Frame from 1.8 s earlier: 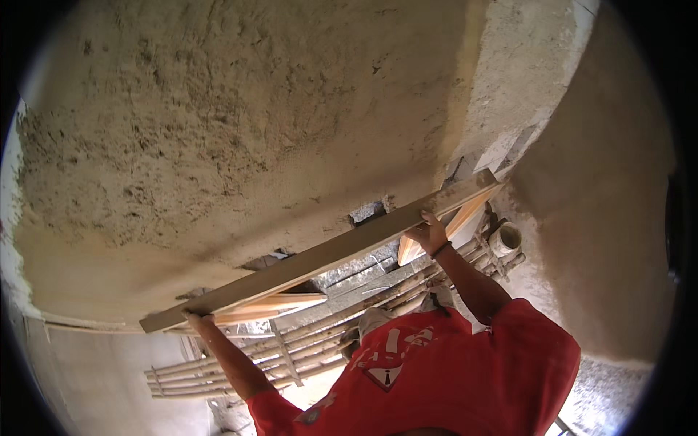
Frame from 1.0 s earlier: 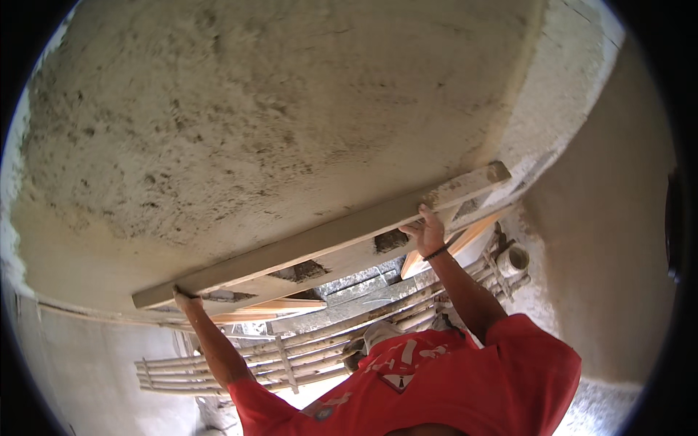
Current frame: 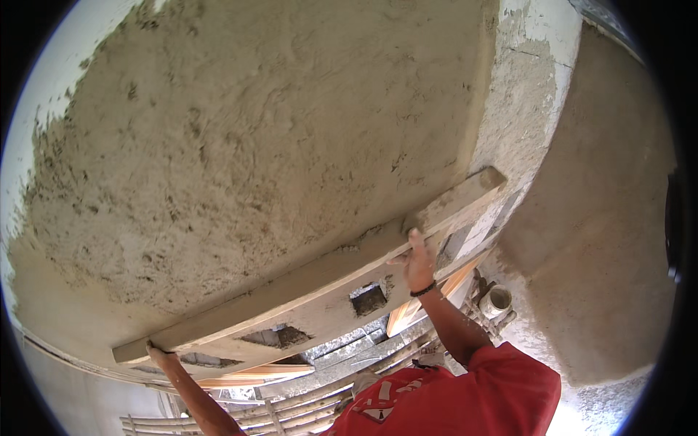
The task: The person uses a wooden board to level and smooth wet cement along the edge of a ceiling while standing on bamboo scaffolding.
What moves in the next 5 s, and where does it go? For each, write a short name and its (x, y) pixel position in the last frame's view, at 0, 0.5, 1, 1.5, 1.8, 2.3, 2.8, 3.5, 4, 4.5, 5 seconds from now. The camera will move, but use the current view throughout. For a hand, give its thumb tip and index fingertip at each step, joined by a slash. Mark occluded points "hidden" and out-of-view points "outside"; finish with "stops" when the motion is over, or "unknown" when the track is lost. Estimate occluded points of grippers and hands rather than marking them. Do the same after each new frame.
long wooden screed board: (322, 277) (311, 245) (276, 289) (249, 246) (280, 231) (328, 228) (283, 179) (291, 235) (308, 155) (277, 134) (340, 124)
left hand: (147, 339)/(151, 330) (154, 321)/(161, 308) (134, 336)/(137, 327) (124, 309)/(127, 293) (114, 312)/(120, 299) (103, 325)/(107, 313) (107, 283)/(114, 267) (89, 318)/(92, 306) (81, 299)/(85, 285) (80, 271)/(87, 257) (95, 259)/(107, 240)
right hand: (415, 231)/(409, 221) (494, 135)/(480, 130) (422, 213)/(412, 209) (515, 94)/(501, 88) (490, 118)/(472, 121) (459, 152)/(447, 166) (526, 53)/(511, 52) (439, 154)/(422, 164) (510, 54)/(490, 59) (528, 33)/(513, 32) (554, 59)/(542, 59)

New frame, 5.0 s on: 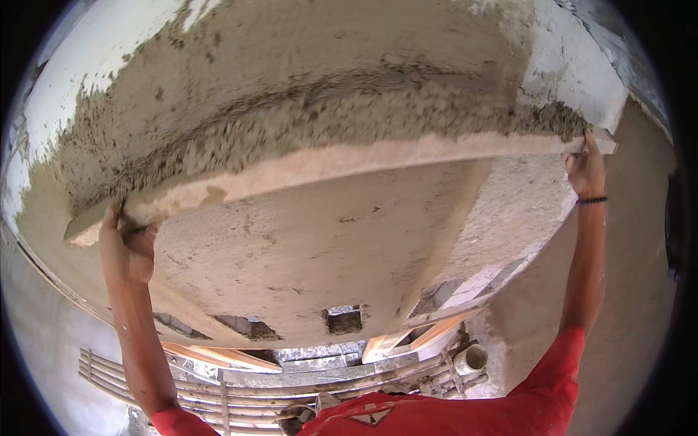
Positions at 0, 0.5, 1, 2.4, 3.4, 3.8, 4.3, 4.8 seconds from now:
long wooden screed board: (322, 161) (340, 323) (285, 390) outside outside outside outside outside
small wooden-handled trowel: hidden hidden hidden hidden (294, 426) (294, 425) (286, 407) (267, 435)
left hand: (114, 205)/(128, 194) (171, 334)/(176, 325) (160, 404)/(161, 392) unknown
right hand: (586, 134)/(574, 131) (508, 272)/(498, 272) (414, 351)/(405, 353) (296, 435)/outside (282, 418)/(271, 416) (284, 418)/(279, 416) (288, 394)/(293, 397) (287, 429)/(279, 429)

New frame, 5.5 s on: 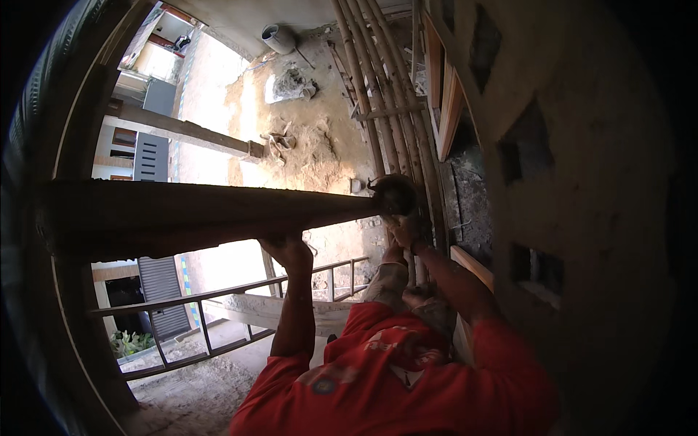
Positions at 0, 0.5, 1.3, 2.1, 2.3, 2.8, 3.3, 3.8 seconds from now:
long wooden screed board: (256, 214) (261, 213) (292, 242) (554, 303) (617, 334) hidden hidden hidden
small wooden-handled trowel: (392, 220) (415, 201) hidden hidden hidden hidden hidden hidden
left hand: (291, 221)/(265, 209) (280, 203)/(267, 187) (163, 397)/(164, 245) outside outside unknown
right hand: (389, 220)/(391, 219) (415, 213)/(415, 220) (457, 261)/(455, 254) outside/(501, 433) outside unknown

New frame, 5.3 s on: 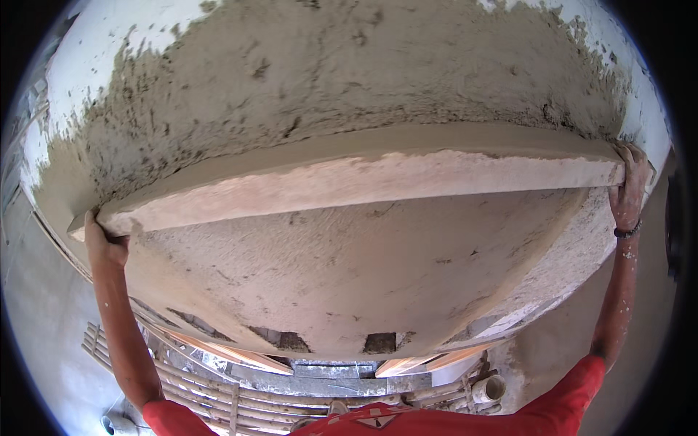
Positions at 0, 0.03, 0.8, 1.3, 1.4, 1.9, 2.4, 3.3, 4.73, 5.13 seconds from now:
long wooden screed board: (349, 174) (343, 173) (383, 147) (369, 178) (369, 194) (356, 102) (398, 150) (303, 175) (246, 76) (242, 11)
left hand: (96, 207)/(108, 198) (98, 207)/(109, 198) (84, 202)/(96, 195) (83, 205)/(94, 196) (81, 210)/(91, 201) (79, 183)/(89, 177) (74, 199)/(84, 191) (79, 199)/(89, 189) (73, 152)/(83, 146) (70, 116)/(84, 116)
right hand: (616, 168)/(623, 143) (616, 169)/(623, 143) (602, 155)/(615, 125) (567, 183)/(579, 148) (543, 195)/(556, 161) (610, 143)/(624, 111) (570, 157)/(583, 125) (563, 178)/(575, 141) (611, 133)/(622, 106) (627, 122)/(636, 100)

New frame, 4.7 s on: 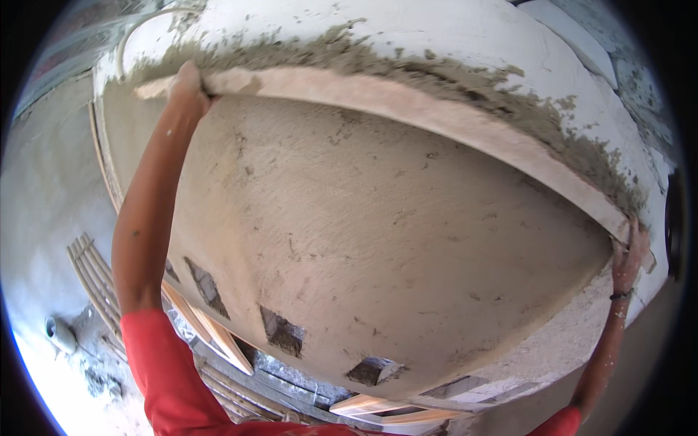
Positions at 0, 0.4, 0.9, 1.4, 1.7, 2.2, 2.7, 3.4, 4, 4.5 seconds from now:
long wooden screed board: (420, 109) (428, 60) (373, 196) (449, 224) (514, 148) (520, 155) (417, 285) (453, 234) (488, 149) (379, 295)
left hand: (197, 65)/(205, 66) (227, 32)/(234, 42) (194, 117)/(204, 119) (186, 125)/(199, 122) (201, 64)/(212, 67) (207, 54)/(218, 64) (182, 166)/(196, 162) (190, 133)/(205, 130) (208, 64)/(214, 72) (201, 188)/(213, 185)
right hand: (621, 240)/(635, 220) (637, 235)/(649, 218) (569, 294)/(586, 272) (579, 286)/(592, 264) (626, 243)/(641, 223) (624, 249)/(640, 229) (521, 325)/(529, 312) (586, 285)/(598, 265) (620, 254)/(633, 236) (517, 346)/(530, 328)

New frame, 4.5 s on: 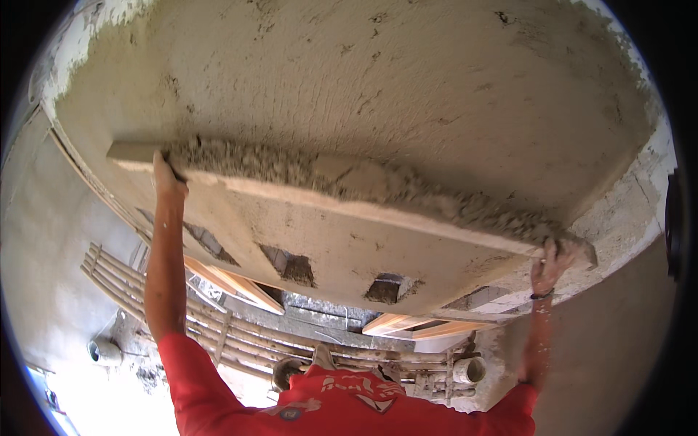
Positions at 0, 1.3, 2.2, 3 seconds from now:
long wooden screed board: (365, 205) (482, 74) (456, 178) (519, 60)
left hand: (163, 148)/(175, 140) (134, 77)/(150, 71) (143, 113)/(156, 102) (132, 72)/(148, 64)
right hand: (537, 256)/(549, 236) (635, 172)/(646, 152) (572, 221)/(577, 204) unknown

